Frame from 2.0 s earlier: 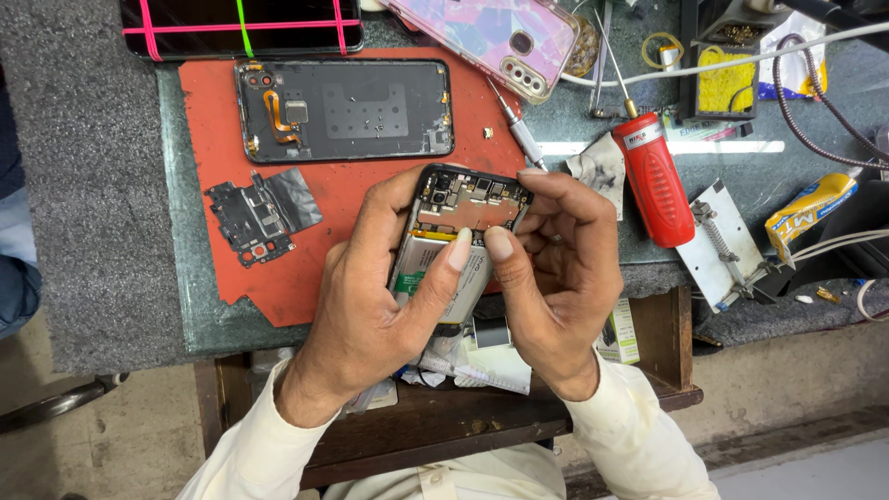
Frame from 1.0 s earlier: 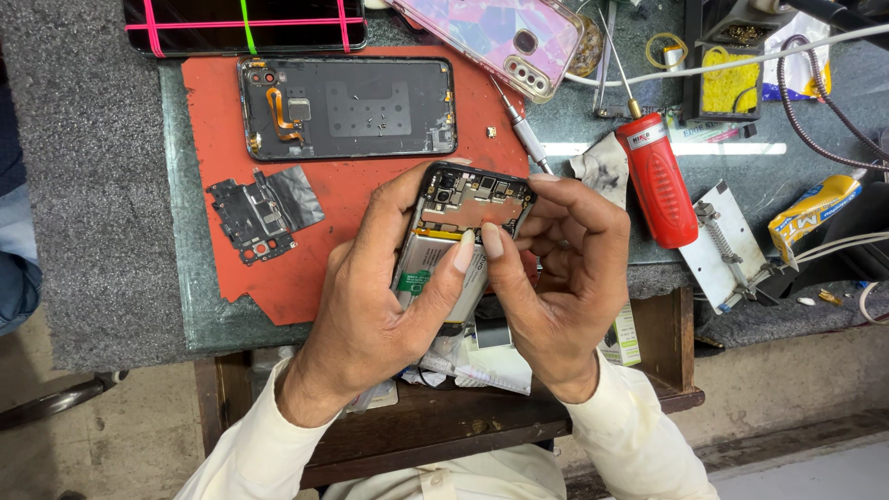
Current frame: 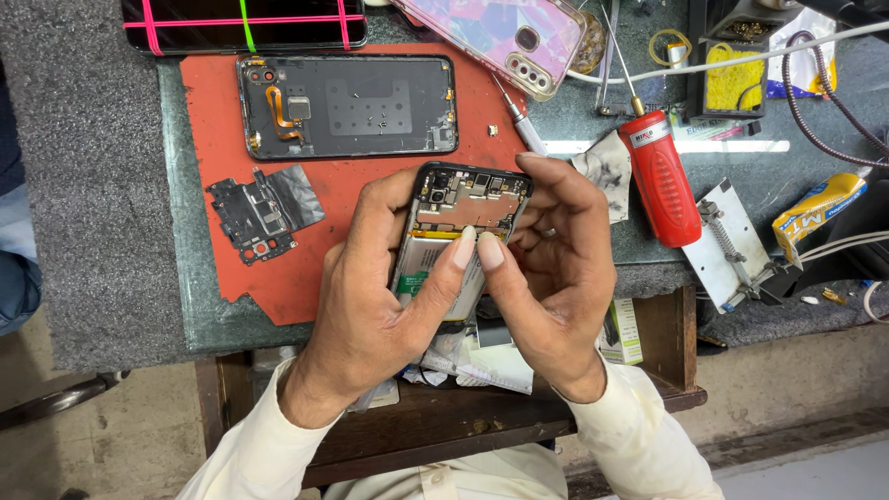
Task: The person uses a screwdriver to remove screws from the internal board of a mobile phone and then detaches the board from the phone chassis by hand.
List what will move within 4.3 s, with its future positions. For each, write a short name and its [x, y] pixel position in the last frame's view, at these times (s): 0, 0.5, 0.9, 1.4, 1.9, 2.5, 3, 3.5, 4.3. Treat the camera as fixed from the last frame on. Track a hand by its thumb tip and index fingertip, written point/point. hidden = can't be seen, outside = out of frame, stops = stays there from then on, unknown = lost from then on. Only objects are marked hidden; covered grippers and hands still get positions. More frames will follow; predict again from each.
left hand: [462, 245]/[435, 178] [467, 257]/[439, 191] [470, 258]/[443, 188] [462, 242]/[437, 157] [458, 246]/[434, 143] [457, 242]/[436, 140] [439, 231]/[433, 137] [432, 227]/[431, 142] [429, 227]/[430, 143]
right hand: [486, 244]/[533, 172] [485, 251]/[523, 180] [487, 249]/[552, 198] [507, 236]/[538, 155] [485, 229]/[510, 161] [492, 224]/[565, 166] [499, 222]/[571, 144] [496, 220]/[552, 150] [494, 220]/[522, 153]

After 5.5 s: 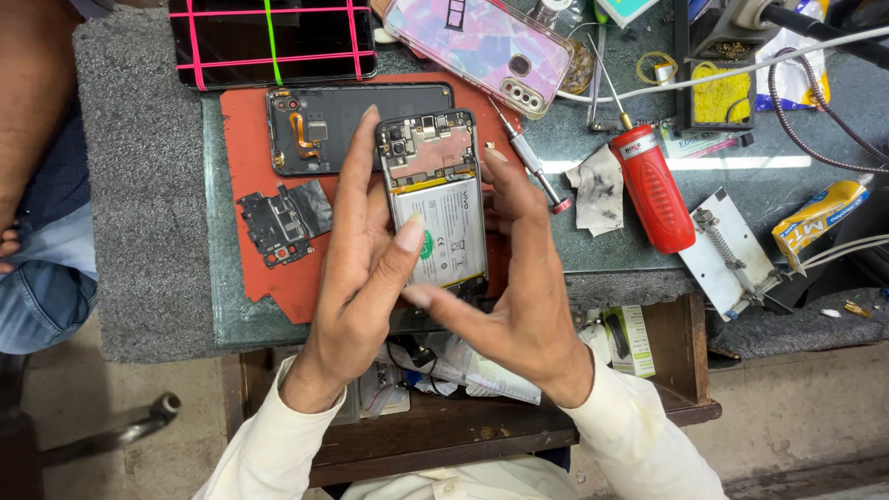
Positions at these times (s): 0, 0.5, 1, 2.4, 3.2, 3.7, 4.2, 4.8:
opened phone chassis with exposed board and battery: [438, 208] [447, 223] [458, 218] [457, 213] [458, 242] [447, 268] [462, 238] [465, 234]
left hand: [417, 225]/[367, 119] [394, 219]/[368, 125] [396, 222]/[371, 137] [382, 217]/[361, 129] [172, 187]/[163, 144] [183, 182]/[179, 145] [350, 280]/[334, 224] [355, 264]/[337, 213]
right hand: [419, 293]/[501, 161] [426, 281]/[497, 163] [440, 263]/[499, 159] [449, 259]/[496, 150] [483, 294]/[426, 215] [473, 315]/[407, 244] [479, 288]/[426, 215] [487, 288]/[434, 209]

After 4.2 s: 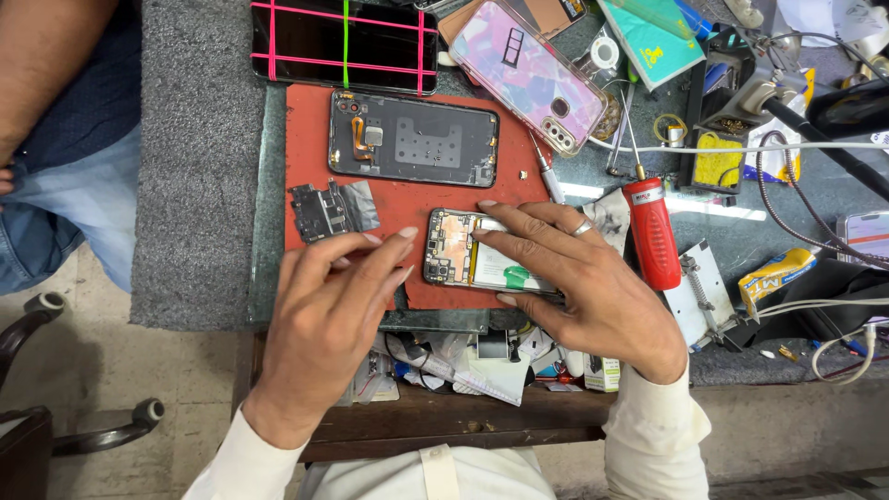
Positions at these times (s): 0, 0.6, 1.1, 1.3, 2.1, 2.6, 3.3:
opened phone chassis with exposed board and battery: [496, 253] [497, 250] [490, 248] [485, 241] stops
left hand: [405, 280]/[408, 229] [410, 266]/[410, 219] [365, 276]/[389, 257] [335, 286]/[356, 266] [256, 274]/[211, 250] [417, 257]/[402, 225] [419, 254]/[399, 218]
right hand: [515, 302]/[484, 232] [519, 302]/[491, 227] [516, 296]/[479, 220] [506, 284]/[482, 206] [564, 202]/[578, 175] stops

